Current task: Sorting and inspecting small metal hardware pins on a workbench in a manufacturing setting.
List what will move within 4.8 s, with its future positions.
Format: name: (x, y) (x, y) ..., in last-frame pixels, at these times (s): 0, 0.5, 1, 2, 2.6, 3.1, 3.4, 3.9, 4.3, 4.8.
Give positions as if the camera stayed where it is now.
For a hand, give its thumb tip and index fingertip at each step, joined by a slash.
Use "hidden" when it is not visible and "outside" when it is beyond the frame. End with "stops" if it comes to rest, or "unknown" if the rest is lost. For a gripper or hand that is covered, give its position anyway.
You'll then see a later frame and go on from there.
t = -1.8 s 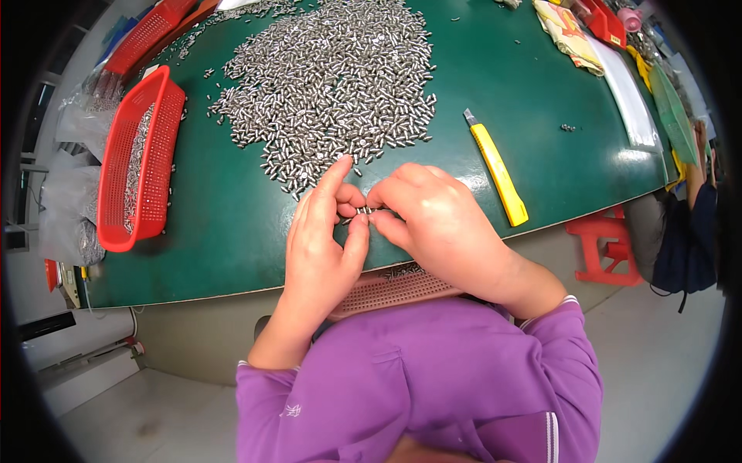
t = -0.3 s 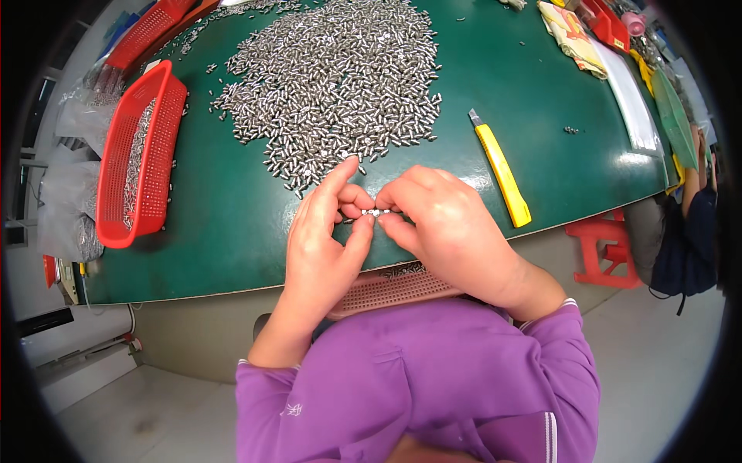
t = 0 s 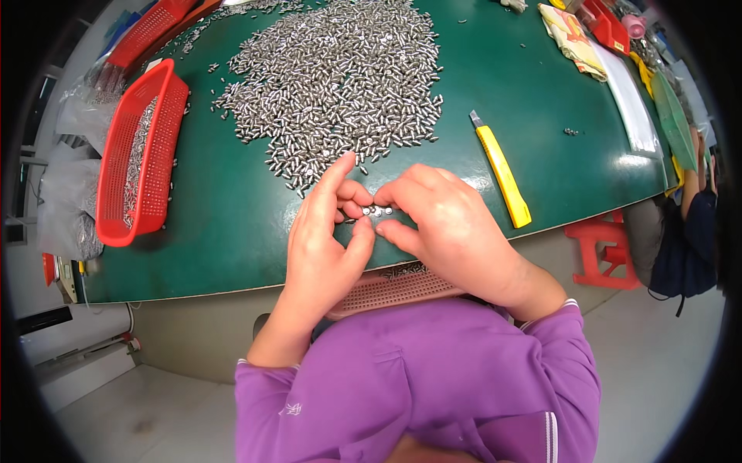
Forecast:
left hand: (361, 220)/(351, 153) (346, 218)/(334, 145) (337, 217)/(320, 145) (362, 213)/(355, 149) (366, 220)/(365, 156) (364, 217)/(364, 156) (360, 222)/(358, 161) (358, 225)/(358, 163) (356, 225)/(355, 161) (363, 226)/(349, 160)
right hand: (392, 226)/(393, 207) (388, 221)/(388, 203) (381, 228)/(379, 215) (395, 212)/(389, 199) (392, 221)/(402, 209) (389, 224)/(398, 211) (389, 225)/(400, 212) (392, 225)/(393, 211) stops

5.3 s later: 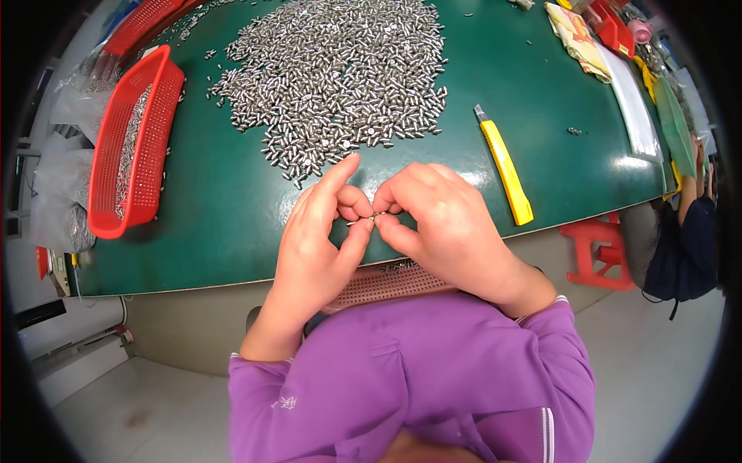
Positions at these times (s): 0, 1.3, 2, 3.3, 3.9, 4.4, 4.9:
small bunch of metal pins: (372, 216) (366, 214) (352, 213) (361, 224) (366, 229) stops
left hand: (359, 220)/(356, 155) (353, 218)/(346, 142) (329, 226)/(335, 146) (351, 231)/(348, 164) (350, 235)/(350, 171) (349, 237)/(348, 168) (349, 234)/(344, 166)
right hand: (389, 219)/(392, 209) (384, 222)/(386, 213) (378, 237)/(370, 218) (379, 236)/(372, 220) (385, 236)/(386, 229) stops

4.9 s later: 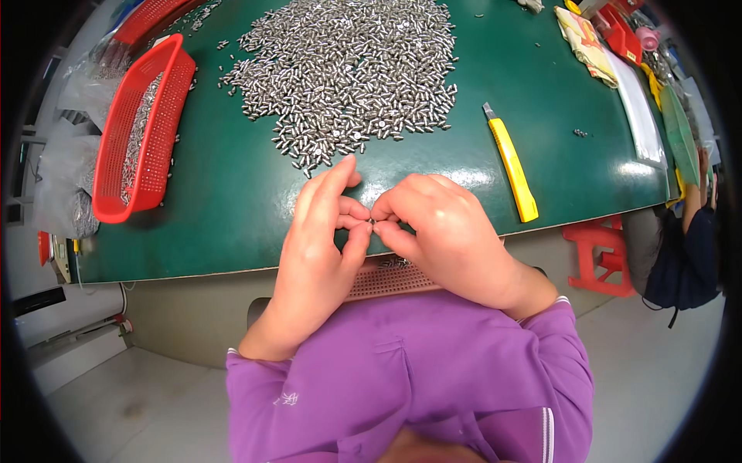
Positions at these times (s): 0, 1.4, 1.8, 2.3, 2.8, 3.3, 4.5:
small bunch of metal pins: hidden hidden (375, 158) (382, 173) (377, 179) (378, 185) (382, 186)
left hand: (356, 226)/(354, 157) (308, 194)/(287, 147) (368, 179)/(368, 132) (371, 193)/(374, 138) (370, 189)/(374, 137) (370, 192)/(375, 141) (372, 195)/(374, 134)
right hand: (387, 227)/(392, 220) (420, 266)/(410, 248) (404, 169)/(398, 135) (409, 189)/(404, 169) (398, 192)/(397, 182) (398, 192)/(398, 182) (403, 194)/(397, 175)

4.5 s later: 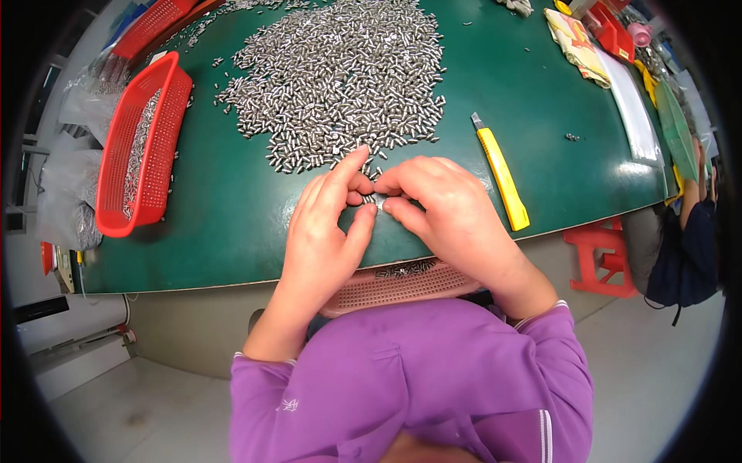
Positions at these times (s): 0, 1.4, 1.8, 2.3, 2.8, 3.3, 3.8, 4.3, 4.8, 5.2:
pink perforated plastic basket: (400, 284) (400, 284) (400, 284) (400, 284) (400, 284) (400, 284) (400, 284) (398, 274) (402, 265) (398, 265)
left hand: (365, 208)/(365, 149) (366, 208)/(367, 149) (366, 209)/(368, 150) (363, 214)/(369, 153) (352, 220)/(355, 154) (333, 212)/(325, 144) (380, 269)/(411, 261) outside outside outside
right hand: (394, 206)/(388, 188) (394, 204)/(395, 191) (391, 204)/(398, 195) (396, 211)/(399, 200) (389, 214)/(392, 202) (387, 236)/(379, 222) (448, 297)/(442, 283) (468, 252)/(495, 243) (475, 243)/(485, 236) (472, 241)/(484, 225)

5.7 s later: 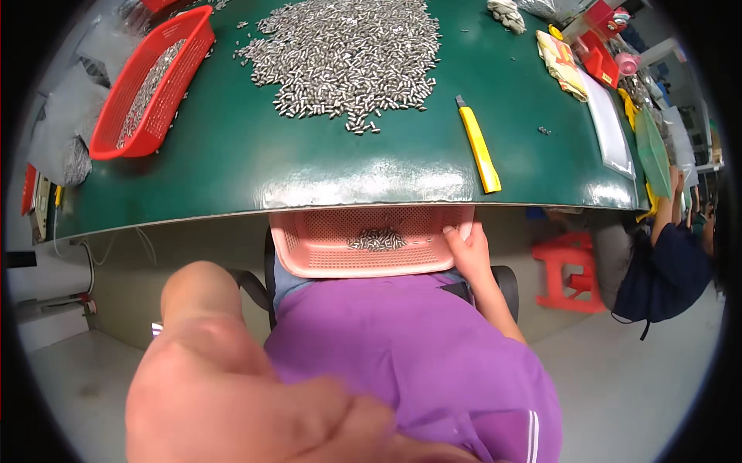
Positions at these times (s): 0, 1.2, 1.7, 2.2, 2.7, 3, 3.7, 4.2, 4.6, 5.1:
right hand: (446, 228)/(457, 216) (444, 223)/(444, 230) (443, 225)/(445, 240) (437, 228)/(437, 243) (444, 227)/(446, 243) (442, 230)/(445, 246) (495, 211)/(495, 180) (482, 145)/(482, 119) (391, 149)/(392, 130) (389, 153)/(387, 142)

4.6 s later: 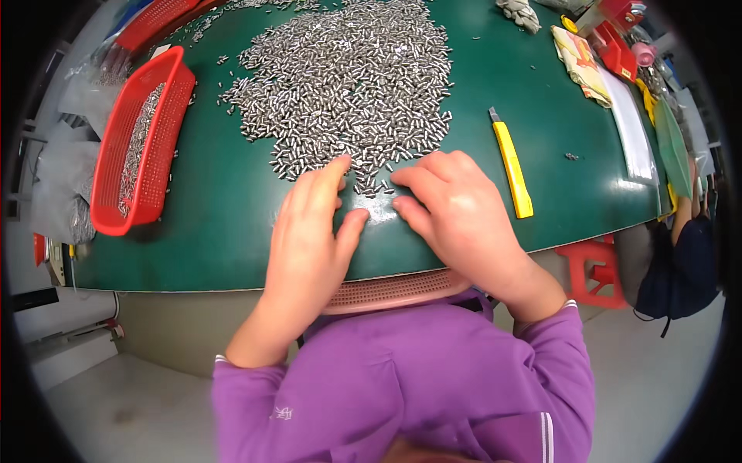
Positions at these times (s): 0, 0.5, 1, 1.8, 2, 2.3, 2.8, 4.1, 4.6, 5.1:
small bunch of metal pins: (371, 188) (372, 196) (376, 210) (373, 212) (373, 208) (371, 210) (373, 217) (368, 216) (372, 223) (371, 224)
left hand: (357, 214)/(345, 162) (361, 218)/(358, 155) (358, 223)/(363, 158) (361, 229)/(355, 160) (361, 223)/(355, 155) (358, 221)/(353, 158) (362, 232)/(358, 165) (362, 227)/(355, 163) (360, 230)/(359, 172) (358, 232)/(357, 174)
right hand: (405, 204)/(404, 184) (403, 209)/(399, 199) (401, 216)/(399, 211) (399, 215)/(396, 205) (395, 217)/(392, 202) (396, 224)/(391, 207) (396, 225)/(391, 211) (388, 221)/(387, 211) (386, 226)/(388, 216) (390, 227)/(391, 217)

